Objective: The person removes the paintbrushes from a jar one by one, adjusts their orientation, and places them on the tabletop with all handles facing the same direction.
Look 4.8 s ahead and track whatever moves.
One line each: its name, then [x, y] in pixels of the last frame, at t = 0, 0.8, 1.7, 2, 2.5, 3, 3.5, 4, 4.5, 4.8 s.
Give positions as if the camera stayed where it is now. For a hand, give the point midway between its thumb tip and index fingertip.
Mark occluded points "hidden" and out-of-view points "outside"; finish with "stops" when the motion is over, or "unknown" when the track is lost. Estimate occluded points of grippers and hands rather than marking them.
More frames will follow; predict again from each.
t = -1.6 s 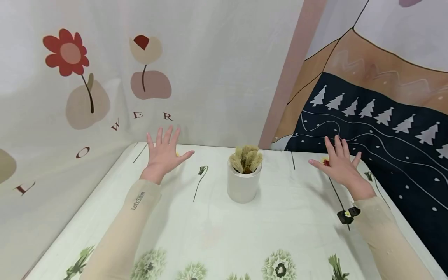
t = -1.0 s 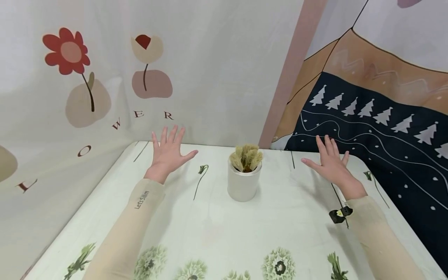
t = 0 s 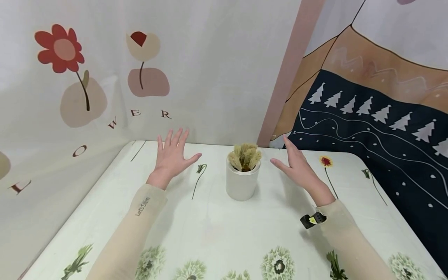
right hand: [272, 147] [254, 155] [245, 161] stops

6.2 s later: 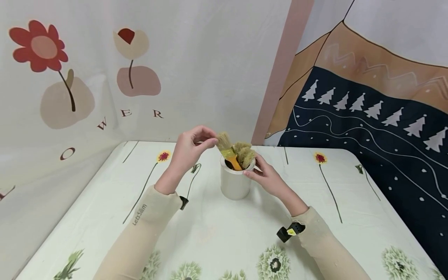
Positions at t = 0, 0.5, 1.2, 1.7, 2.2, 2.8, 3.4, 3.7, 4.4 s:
orange-handled paintbrush: [229, 154] [226, 151] [221, 147] [215, 142] [208, 134] [198, 128] [188, 126] [185, 127] [181, 130]
left hand: [211, 140] [206, 136] [197, 131] [187, 126] [176, 120] [163, 119] [151, 120] [149, 123] [149, 127]

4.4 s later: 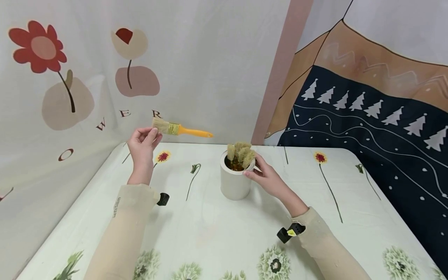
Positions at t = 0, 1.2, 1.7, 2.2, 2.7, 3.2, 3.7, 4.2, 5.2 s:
orange-handled paintbrush: [181, 130] [178, 142] [179, 149] [177, 152] [180, 154] stops
left hand: [148, 127] [149, 140] [151, 147] [149, 150] [144, 151] [143, 151] [147, 150] [153, 151] [168, 150]

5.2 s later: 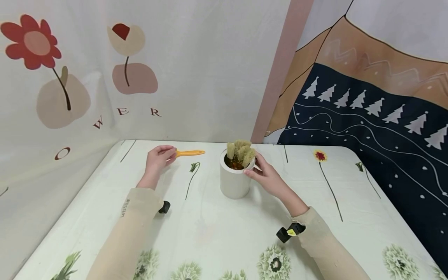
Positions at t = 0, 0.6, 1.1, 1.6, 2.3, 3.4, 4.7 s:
left hand: [167, 149] [178, 146] [188, 145] [197, 143] [211, 143] [225, 147] [224, 150]

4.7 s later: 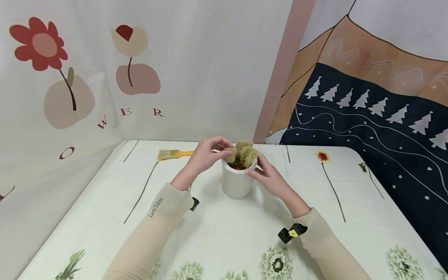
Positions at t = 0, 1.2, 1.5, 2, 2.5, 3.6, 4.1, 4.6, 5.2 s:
orange-handled paintbrush: [231, 156] [224, 152] [220, 149] [197, 136] [185, 144] [181, 162] stops
left hand: [226, 150] [206, 133] [193, 130] [166, 128] [155, 140] [153, 161] [150, 164] [148, 162] [151, 153]

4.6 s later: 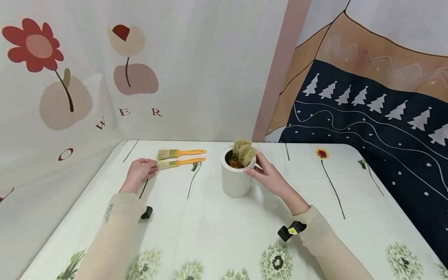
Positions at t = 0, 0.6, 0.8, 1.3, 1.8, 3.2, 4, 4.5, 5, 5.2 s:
orange-handled paintbrush: [249, 156] [249, 156] [249, 156] [249, 156] [249, 156] [249, 156] [247, 158] [239, 157] [234, 157] [230, 153]
left hand: [147, 162] [150, 153] [155, 149] [171, 141] [186, 138] [238, 154] [245, 157] [235, 150] [222, 140] [216, 135]

